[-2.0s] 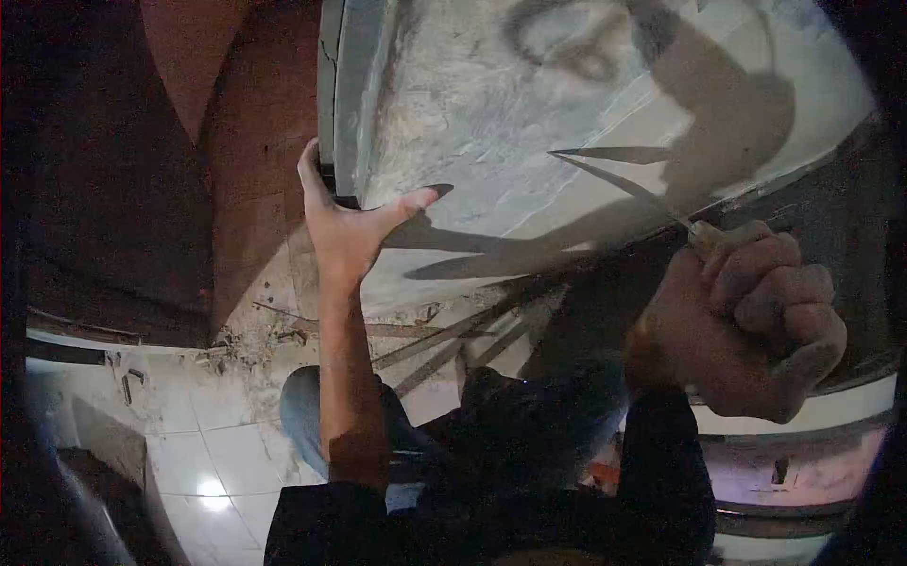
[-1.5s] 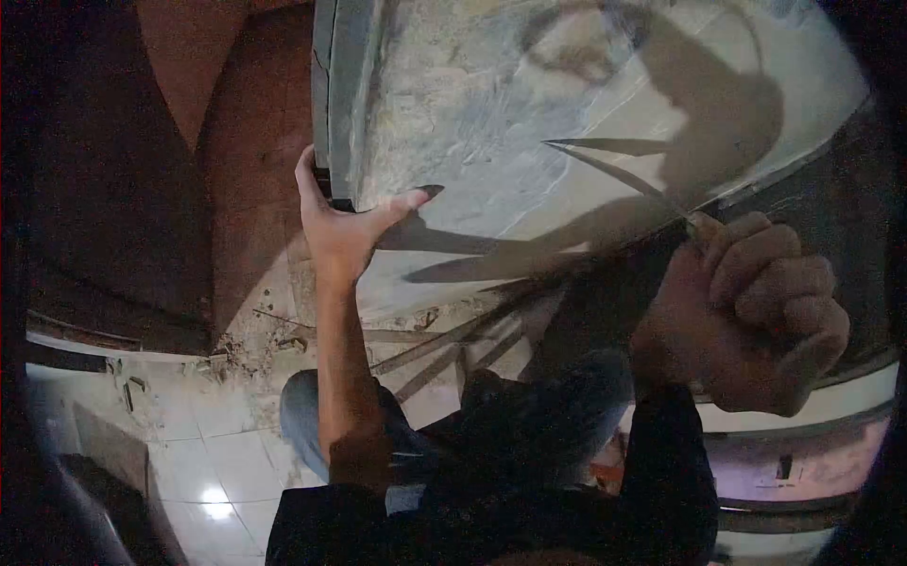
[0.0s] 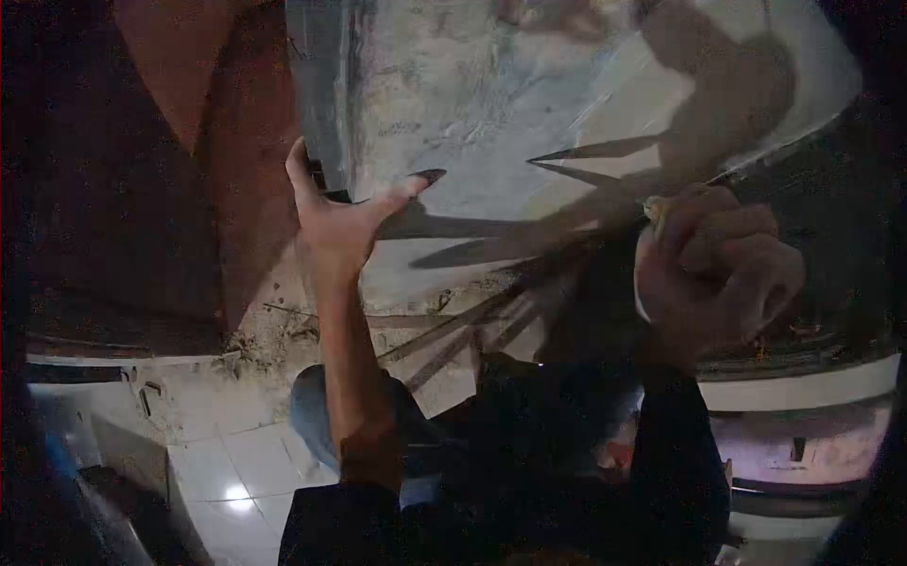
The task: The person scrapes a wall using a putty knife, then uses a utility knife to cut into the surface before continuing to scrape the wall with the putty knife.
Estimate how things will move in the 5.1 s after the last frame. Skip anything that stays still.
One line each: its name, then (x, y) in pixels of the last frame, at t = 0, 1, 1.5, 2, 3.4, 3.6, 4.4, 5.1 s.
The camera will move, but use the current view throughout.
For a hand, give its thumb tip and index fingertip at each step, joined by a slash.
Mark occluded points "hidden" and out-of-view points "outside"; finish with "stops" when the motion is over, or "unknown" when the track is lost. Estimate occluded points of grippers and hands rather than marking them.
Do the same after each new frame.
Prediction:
metal putty knife with wooden handle: (626, 192) (663, 232) (629, 263) (542, 254) (525, 247) (528, 244) (524, 251) (511, 252)
left hand: (417, 179)/(319, 135) (420, 178)/(322, 136) (392, 236)/(390, 232) (542, 278)/(529, 277) (523, 258)/(505, 236) (533, 256)/(511, 233) (485, 211)/(487, 229) (466, 209)/(469, 231)
right hand: (771, 258)/(712, 263) (792, 275)/(748, 287) (667, 393)/(638, 354) (464, 417)/(475, 404) (426, 378)/(455, 364) (430, 374)/(457, 363) (440, 334)/(454, 333) (438, 329)/(454, 329)

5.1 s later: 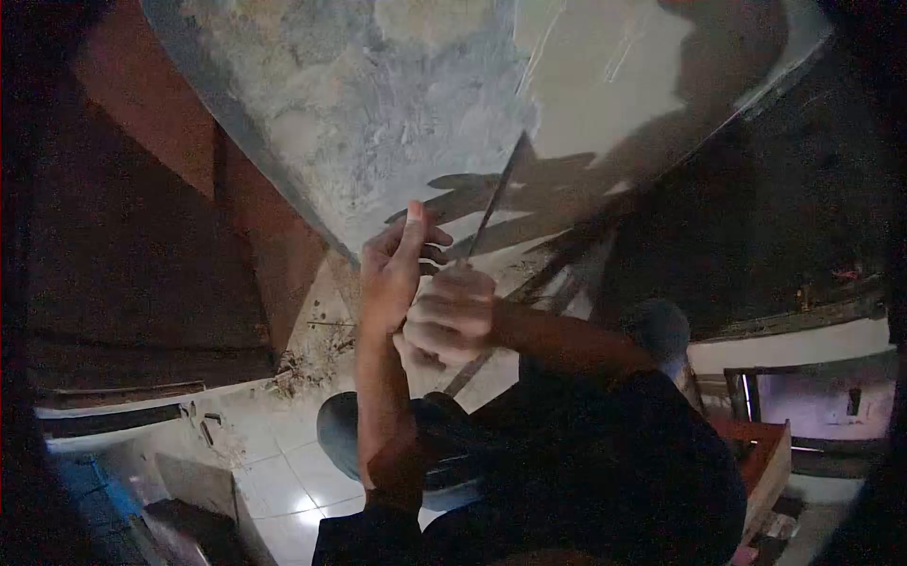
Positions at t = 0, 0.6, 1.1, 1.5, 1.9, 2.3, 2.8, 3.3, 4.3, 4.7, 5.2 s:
metal putty knife with wooden handle: (478, 235) (497, 214) (476, 238) (506, 208) (484, 227) (485, 235) (486, 235) (482, 233) (489, 227) (492, 231) (485, 235)
left hand: (420, 204)/(441, 222) (417, 200)/(441, 223) (422, 202)/(446, 221) (413, 202)/(441, 219) (428, 199)/(452, 219) (448, 194)/(467, 217) (450, 197)/(466, 222) (472, 208)/(479, 248) (486, 219)/(491, 220) (468, 200)/(478, 221) (465, 197)/(476, 222)
right hand: (415, 322)/(434, 320) (417, 300)/(440, 300) (413, 336)/(425, 330) (434, 287)/(452, 287) (416, 324)/(432, 317) (425, 338)/(435, 331) (425, 337)/(439, 331) (418, 345)/(434, 337) (423, 339)/(440, 331) (435, 325)/(448, 326) (436, 344)/(450, 337)

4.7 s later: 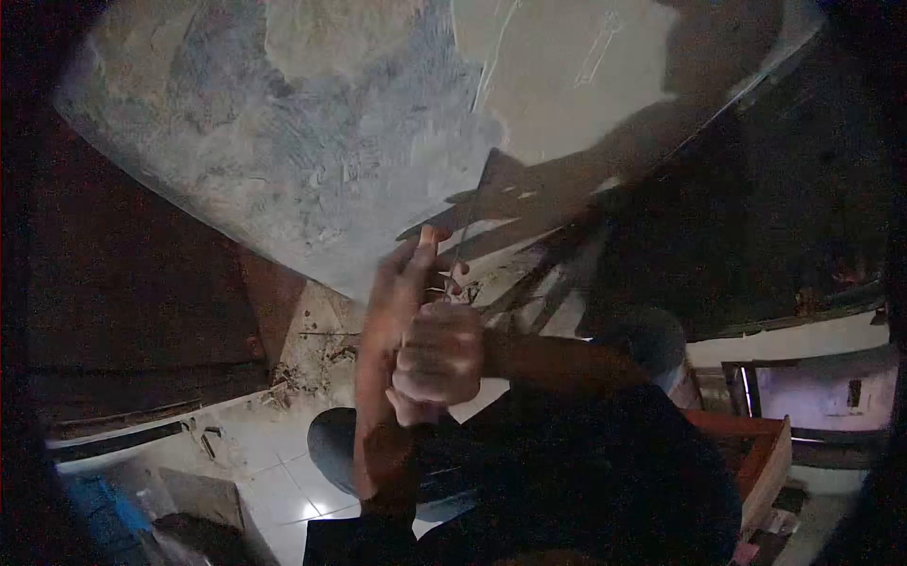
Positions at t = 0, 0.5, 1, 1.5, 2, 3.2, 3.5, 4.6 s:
metal putty knife with wooden handle: (459, 263) (449, 271) (452, 267) (449, 271) (455, 272) (434, 287) (453, 257) (463, 256)
left hand: (433, 228)/(450, 244) (429, 225)/(447, 245) (420, 228)/(443, 247) (406, 236)/(434, 250) (406, 233)/(436, 250) (389, 244)/(426, 260) (368, 254)/(412, 261) (394, 243)/(432, 256)
right hand: (402, 367)/(416, 367) (402, 389)/(417, 381) (406, 379)/(421, 368) (405, 384)/(417, 379) (418, 389)/(432, 375) (395, 412)/(408, 402) (388, 376)/(408, 369) (444, 378)/(412, 357)

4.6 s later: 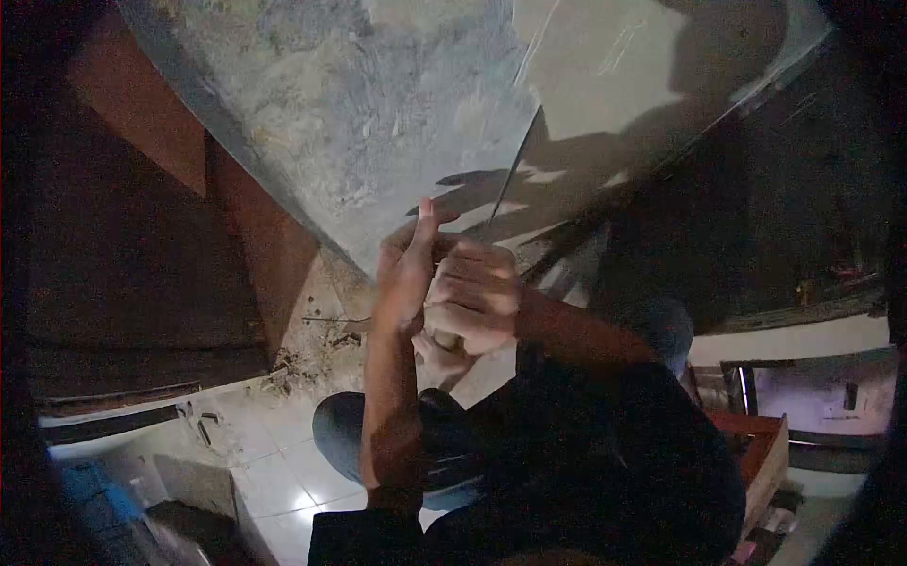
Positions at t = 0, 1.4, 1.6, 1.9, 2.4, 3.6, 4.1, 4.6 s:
metal putty knife with wooden handle: (493, 216) (491, 236) (490, 227) (494, 230) (504, 220) (513, 224) (506, 230) (498, 230)
left hand: (428, 201)/(458, 220) (459, 217)/(491, 243) (478, 224)/(493, 248) (476, 223)/(492, 243) (468, 199)/(495, 234) (449, 204)/(484, 239) (446, 205)/(479, 238) (442, 206)/(473, 242)
right hand: (468, 338)/(441, 312) (446, 367)/(456, 354) (441, 371)/(449, 355) (442, 381)/(450, 356) (444, 385)/(453, 346) (522, 297)/(513, 334) (451, 383)/(462, 351) (434, 379)/(439, 339)

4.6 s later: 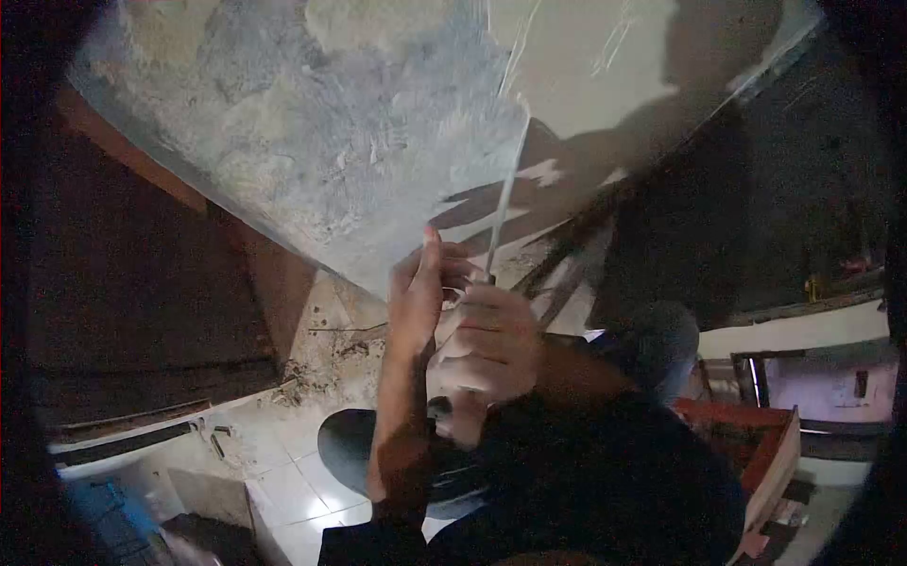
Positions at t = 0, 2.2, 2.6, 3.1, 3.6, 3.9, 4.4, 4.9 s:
metal putty knife with wooden handle: (492, 250) (469, 293) (537, 216) (494, 244) (493, 255) (492, 255) (493, 255) (500, 246)
left hand: (433, 225)/(469, 259) (385, 247)/(431, 268) (355, 243)/(409, 258) (234, 276)/(232, 260) (258, 258)/(269, 243) (264, 254)/(270, 231) (333, 298)/(314, 256) (335, 260)/(372, 261)
right hand: (433, 405)/(435, 366) (432, 444)/(443, 414) (500, 382)/(485, 332) (436, 376)/(440, 360) (480, 357)/(457, 362) (468, 359)/(451, 361) (445, 384)/(453, 355) (469, 359)/(455, 347)

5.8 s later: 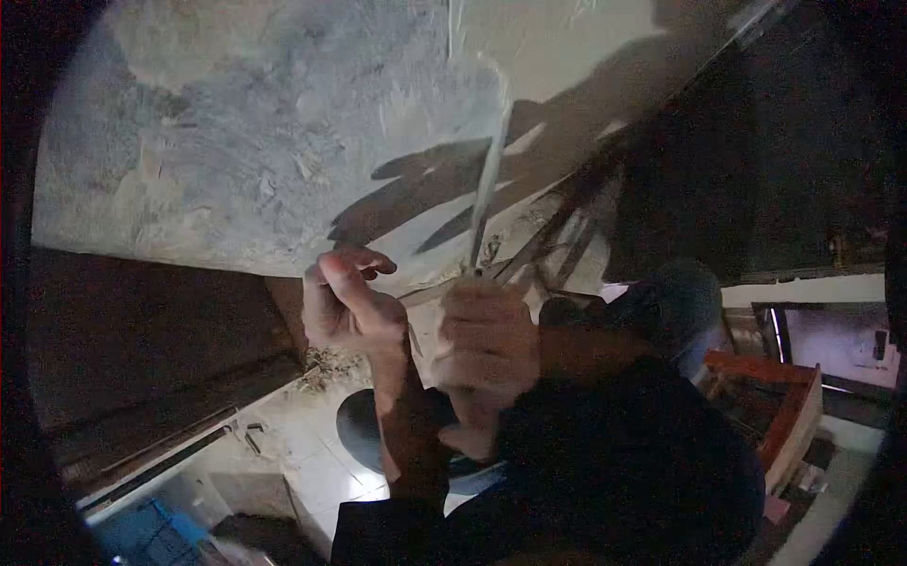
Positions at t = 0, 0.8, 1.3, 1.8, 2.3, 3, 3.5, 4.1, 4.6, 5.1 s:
metal putty knife with wooden handle: (478, 241) (483, 237) (489, 185) (474, 254) (506, 238) (540, 224) (509, 263) (468, 283) (486, 239) (458, 272)
left hand: (326, 261)/(362, 261) (462, 236)/(455, 226) (429, 283)/(413, 236) (486, 233)/(495, 201) (527, 211)/(513, 185) (600, 247)/(551, 222) (517, 274)/(511, 243) (458, 265)/(425, 245) (485, 283)/(455, 264) (489, 284)/(477, 292)
right hand: (435, 411)/(438, 376) (436, 391)/(461, 371) (384, 358)/(382, 315) (425, 443)/(444, 391) (484, 444)/(490, 391) (553, 461)/(533, 440) (537, 395)/(524, 384) (483, 370)/(482, 362) (459, 333)/(460, 323) (465, 383)/(471, 369)

